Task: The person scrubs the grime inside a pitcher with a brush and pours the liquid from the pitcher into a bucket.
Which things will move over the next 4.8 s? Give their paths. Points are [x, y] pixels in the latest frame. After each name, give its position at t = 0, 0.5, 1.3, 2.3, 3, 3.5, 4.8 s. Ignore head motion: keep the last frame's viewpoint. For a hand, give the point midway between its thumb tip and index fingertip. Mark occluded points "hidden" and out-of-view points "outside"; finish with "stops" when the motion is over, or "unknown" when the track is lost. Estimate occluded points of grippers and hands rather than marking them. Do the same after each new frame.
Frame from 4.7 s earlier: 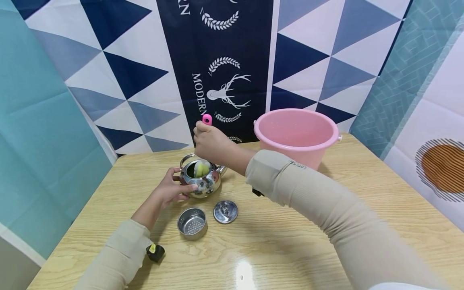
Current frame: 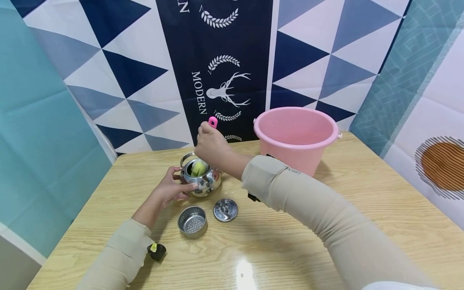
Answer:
right hand: [213, 150] [216, 150] [207, 153] [212, 154] [212, 148] [217, 150] [221, 141]

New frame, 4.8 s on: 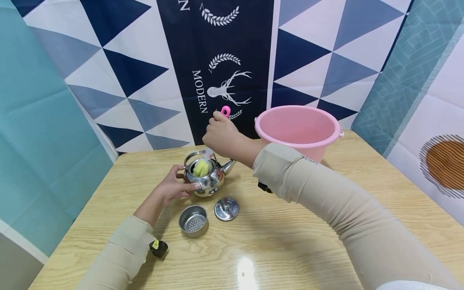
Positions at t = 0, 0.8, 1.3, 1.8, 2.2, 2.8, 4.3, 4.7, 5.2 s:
yellow sponge brush with pink handle: [209, 152] [210, 147] [214, 143] [218, 140] [224, 139] [232, 153] [248, 166] [261, 173] [283, 184]
right hand: [221, 140] [224, 134] [228, 131] [234, 130] [240, 133] [249, 145] [264, 169] [277, 176] [301, 191]

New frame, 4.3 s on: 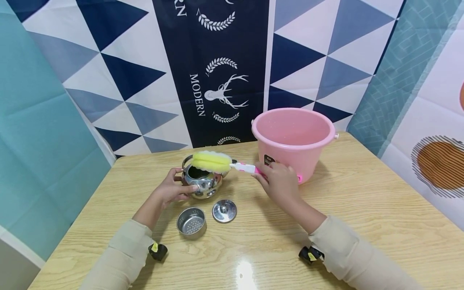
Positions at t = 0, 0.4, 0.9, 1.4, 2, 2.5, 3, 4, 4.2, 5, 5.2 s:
yellow sponge brush with pink handle: [245, 168] [258, 174] [280, 185] [286, 190] [285, 194] [285, 196] [286, 197] [300, 199] stops
left hand: [198, 178] [198, 178] [198, 179] [198, 179] [198, 179] [198, 179] [198, 178] [193, 170] stops
right hand: [261, 171] [274, 177] [297, 192] [302, 196] [299, 199] [301, 202] [299, 198] [243, 165] [239, 165] [231, 165] [228, 163]

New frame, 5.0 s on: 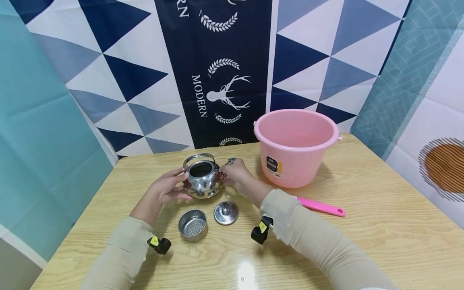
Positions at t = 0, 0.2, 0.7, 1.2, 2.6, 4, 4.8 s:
stainless steel teapot pitcher: [203, 179] [202, 175] [205, 166] [213, 156] [252, 119] [290, 103] [293, 109]
left hand: [194, 170] [194, 167] [196, 159] [199, 144] [243, 106] [279, 95] [282, 110]
right hand: [232, 167] [229, 165] [230, 159] [244, 143] [283, 104] [320, 93] [323, 102]

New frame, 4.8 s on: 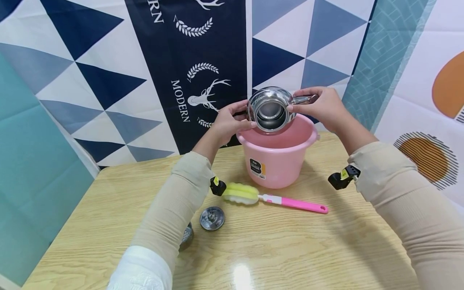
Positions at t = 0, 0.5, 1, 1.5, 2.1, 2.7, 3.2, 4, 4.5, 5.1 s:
stainless steel teapot pitcher: [271, 110] [272, 106] [273, 102] [273, 100] [274, 98] [274, 96] [275, 94] [275, 91] [276, 87] [275, 85]
left hand: [261, 112] [262, 111] [262, 107] [261, 107] [261, 106] [262, 105] [261, 102] [262, 100] [261, 98] [259, 97]
right hand: [298, 102] [301, 102] [302, 101] [302, 100] [303, 100] [304, 99] [304, 97] [307, 97] stops

